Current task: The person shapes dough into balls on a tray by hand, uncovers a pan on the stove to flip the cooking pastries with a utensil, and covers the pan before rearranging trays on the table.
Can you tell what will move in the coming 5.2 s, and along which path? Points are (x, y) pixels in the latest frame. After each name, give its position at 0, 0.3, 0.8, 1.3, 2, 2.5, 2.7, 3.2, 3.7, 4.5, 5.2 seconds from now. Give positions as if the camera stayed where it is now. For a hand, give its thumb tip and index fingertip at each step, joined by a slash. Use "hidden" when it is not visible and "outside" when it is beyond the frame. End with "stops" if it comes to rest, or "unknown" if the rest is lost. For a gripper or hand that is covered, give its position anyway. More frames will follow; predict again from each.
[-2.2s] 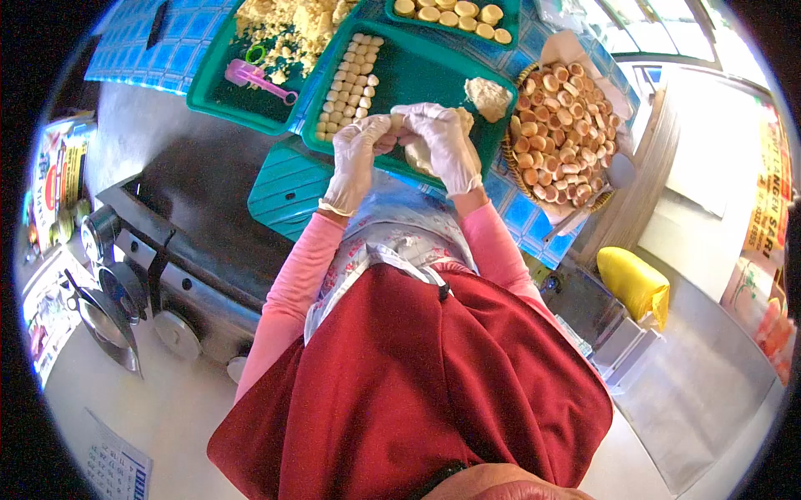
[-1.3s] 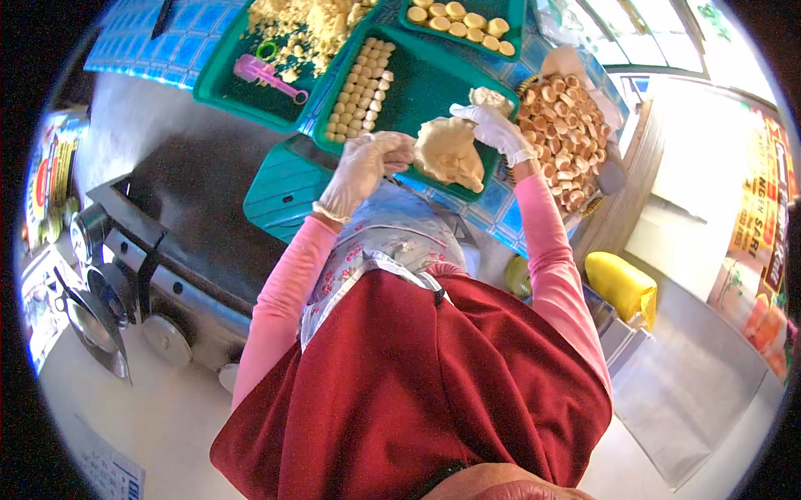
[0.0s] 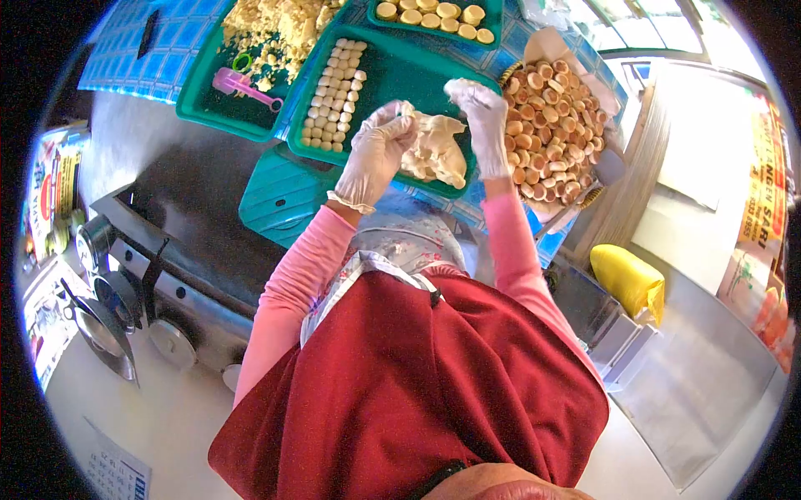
small white dough ball: (405, 110) (402, 115) (416, 117) (436, 127) (418, 126) (413, 131) (410, 139) (404, 134) (406, 129) (363, 63) hidden
left hand: (403, 120)/(406, 106) (390, 122)/(396, 107) (408, 120)/(414, 113) (433, 136)/(437, 127) (411, 130)/(415, 122) (409, 134)/(399, 107) (411, 146)/(390, 112) (395, 133)/(404, 130) (398, 143)/(404, 108) (314, 130)/(309, 113) (445, 135)/(454, 135)
right hand: (454, 102)/(448, 97) (448, 99)/(445, 96) (437, 122)/(434, 114) (440, 135)/(437, 125) (425, 135)/(422, 131) (419, 132)/(418, 128) (418, 131)/(418, 128) (407, 142)/(405, 135) (417, 122)/(409, 116) (368, 59)/(370, 52) (453, 132)/(451, 128)

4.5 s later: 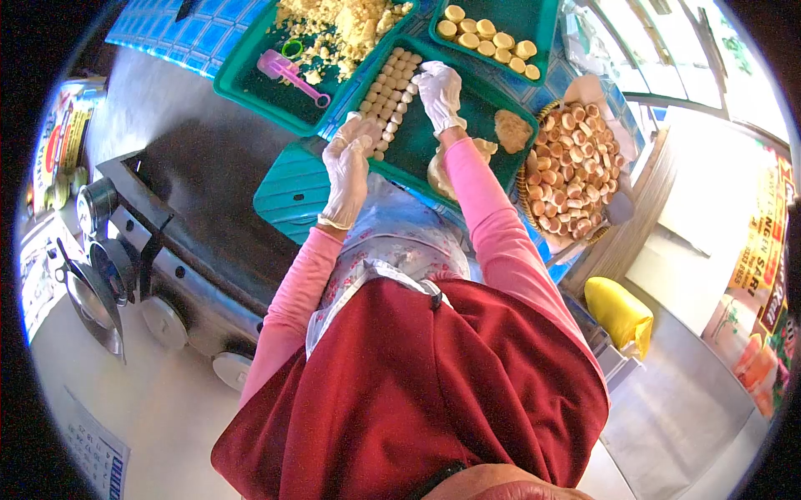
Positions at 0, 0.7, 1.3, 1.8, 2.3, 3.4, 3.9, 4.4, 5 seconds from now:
small white dough ball: hidden hidden (502, 182) (458, 159) (451, 141) (457, 160) (467, 160) (457, 165) (459, 159)
left hand: (365, 136)/(360, 117) (487, 164)/(494, 165) (492, 186)/(499, 177) (463, 158)/(471, 152) (454, 138)/(455, 131) (450, 152)/(450, 146) (460, 164)/(462, 157) (447, 161)/(451, 156) (448, 159)/(453, 149)
right hand: (422, 74)/(425, 67) (491, 161)/(489, 156) (534, 194)/(531, 192) (519, 131)/(523, 132) (503, 134)/(497, 135) (477, 179)/(471, 173) (477, 167)/(474, 158) (464, 174)/(463, 164) (472, 163)/(467, 155)

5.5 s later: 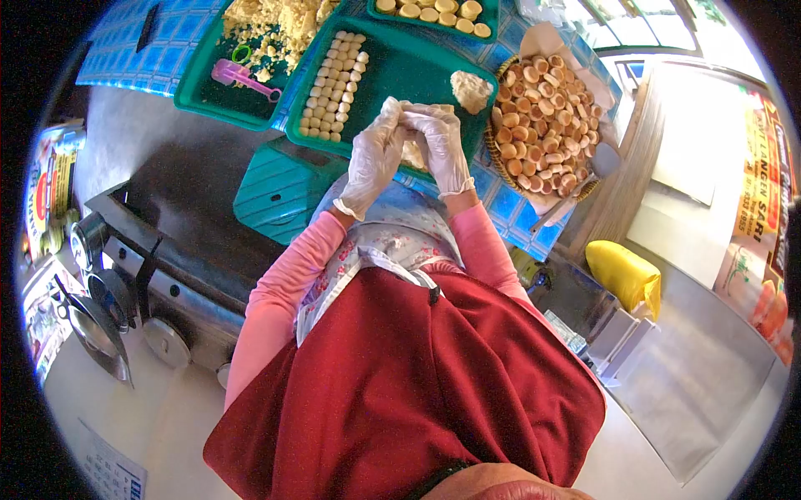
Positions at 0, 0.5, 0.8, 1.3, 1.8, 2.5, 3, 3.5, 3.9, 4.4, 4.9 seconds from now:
small white dough ball: (403, 117) (371, 48) (364, 48) stops
small white dough ball: hidden hidden hidden hidden (432, 132) (357, 133) (377, 110) (413, 105) (401, 103) (414, 108) (390, 115)
left hand: (401, 128)/(399, 111) (331, 139)/(324, 141) (339, 130)/(337, 126) (424, 125)/(439, 134) (439, 124)/(444, 126) (345, 128)/(361, 123) (368, 107)/(383, 99) (412, 105)/(419, 94) (393, 100)/(397, 94) (409, 108)/(412, 101) (386, 112)/(386, 105)
right hand: (408, 115)/(403, 108) (378, 43)/(370, 41) (381, 41)/(373, 40) (452, 123)/(451, 118) (447, 107)/(451, 108) (407, 91)/(410, 90) (406, 66)/(407, 72) (472, 81)/(471, 79) (462, 86)/(461, 86) (425, 113)/(420, 104) (433, 150)/(437, 148)

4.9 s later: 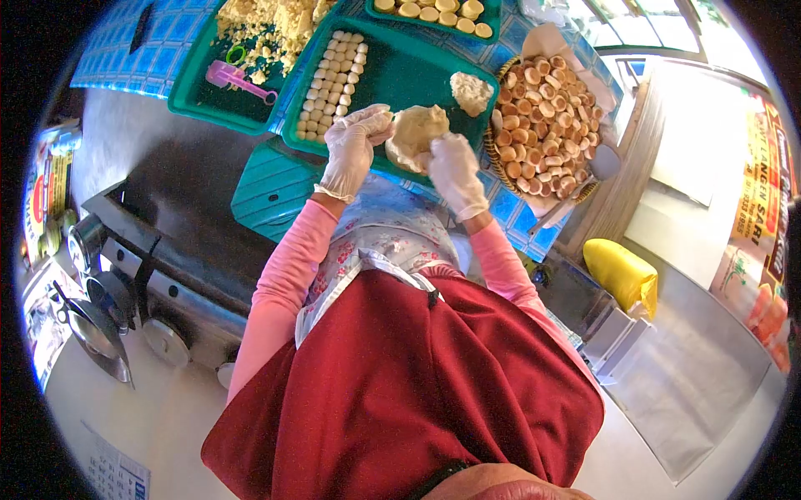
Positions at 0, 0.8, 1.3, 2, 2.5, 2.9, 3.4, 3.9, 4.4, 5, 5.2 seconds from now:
small white dough ball: (388, 120) (406, 124) (418, 125) (401, 116) (413, 119) (408, 119) (411, 125) (401, 125) (396, 122) (382, 48) (368, 41)
left hand: (384, 117)/(384, 109) (399, 124)/(402, 119) (407, 128)/(413, 122) (397, 118)/(401, 110) (404, 126)/(411, 114) (402, 128)/(408, 116) (403, 129)/(406, 113) (393, 127)/(403, 124) (387, 130)/(387, 101) (322, 125)/(319, 103) (296, 131)/(292, 112)
right hand: (432, 154)/(436, 152) (447, 136)/(440, 135) (425, 121)/(422, 118) (424, 146)/(425, 139) (423, 123)/(420, 118) (415, 125)/(416, 119) (418, 127)/(417, 117) (409, 131)/(405, 122) (401, 118)/(396, 112) (381, 42)/(390, 36) (376, 39)/(373, 34)

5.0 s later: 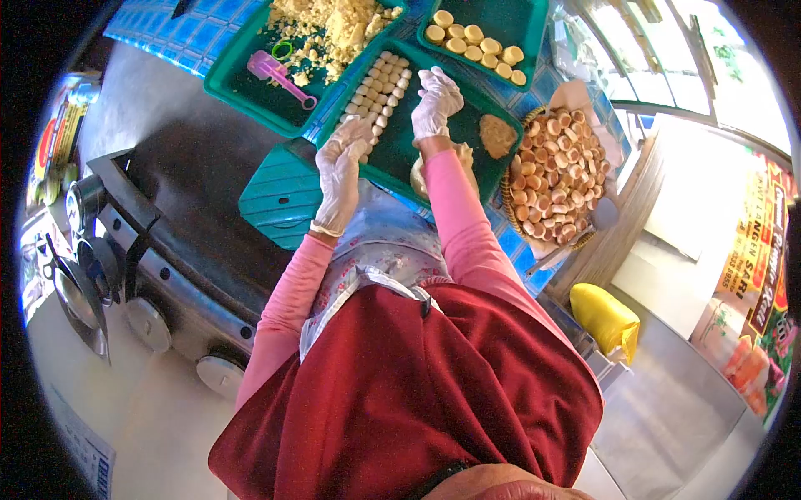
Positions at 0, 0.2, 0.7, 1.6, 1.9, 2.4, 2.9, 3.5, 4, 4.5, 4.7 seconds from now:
green plastic tray with dough and rows of dough balls: (423, 122) (423, 122) (423, 122) (423, 122) (423, 122) (419, 131) (354, 224) (291, 207) (299, 202) (303, 214) (301, 217)
small white dough ball: (427, 79) (415, 69) (415, 72) (411, 70) (411, 70) (411, 71) (290, 208) (249, 215) (256, 208) (262, 226) (261, 228)
left hand: (363, 144)/(361, 121) (336, 144)/(334, 123) (329, 144)/(329, 125) (307, 159)/(306, 143) (316, 147)/(311, 141) (353, 99)/(345, 95) (278, 271)/(278, 273) (252, 252)/(263, 253) (283, 249)/(285, 239) (290, 259)/(291, 249) (284, 260)/(287, 247)
right hand: (426, 72)/(436, 68) (422, 68)/(420, 63) (415, 68)/(416, 70) (402, 94)/(409, 80) (470, 151)/(470, 137) (488, 182)/(485, 178) (437, 226)/(440, 223) (324, 173)/(329, 173) (329, 172)/(328, 169) (439, 197)/(441, 203) (445, 221)/(444, 228)

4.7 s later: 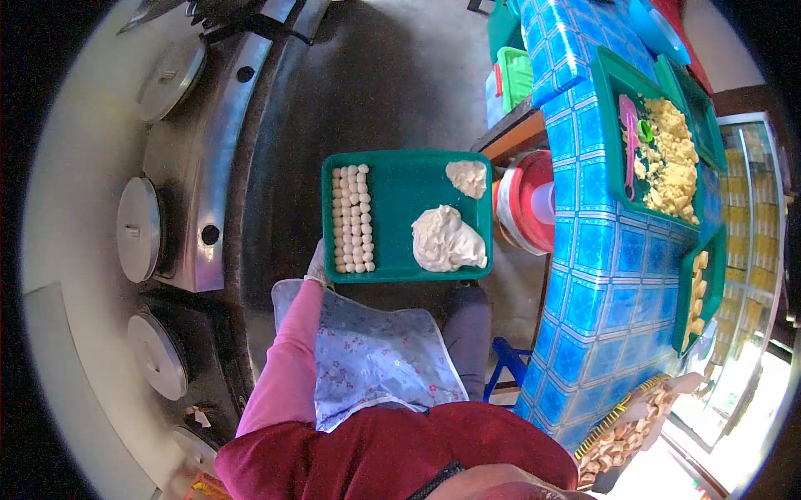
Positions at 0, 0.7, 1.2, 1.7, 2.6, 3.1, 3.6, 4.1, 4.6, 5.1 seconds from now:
small white dough ball: (363, 169) (352, 183) (349, 195) stops
left hand: (336, 227)/(352, 219) (335, 239)/(355, 231) (267, 345)/(270, 319) (209, 453)/(191, 412) (308, 400)/(234, 362) (325, 392)/(268, 362) (334, 401)/(264, 361) (331, 403)/(269, 354) (334, 397)/(274, 356) (327, 372)/(286, 338)
right hand: (485, 366)/(476, 369) (487, 353)/(478, 356) (489, 346)/(489, 334) (235, 432)/(219, 432) (257, 371)/(255, 362) (280, 350)/(274, 346) (282, 369)/(282, 365) (292, 371)/(294, 371) (300, 372)/(300, 370) (312, 383)/(316, 378)

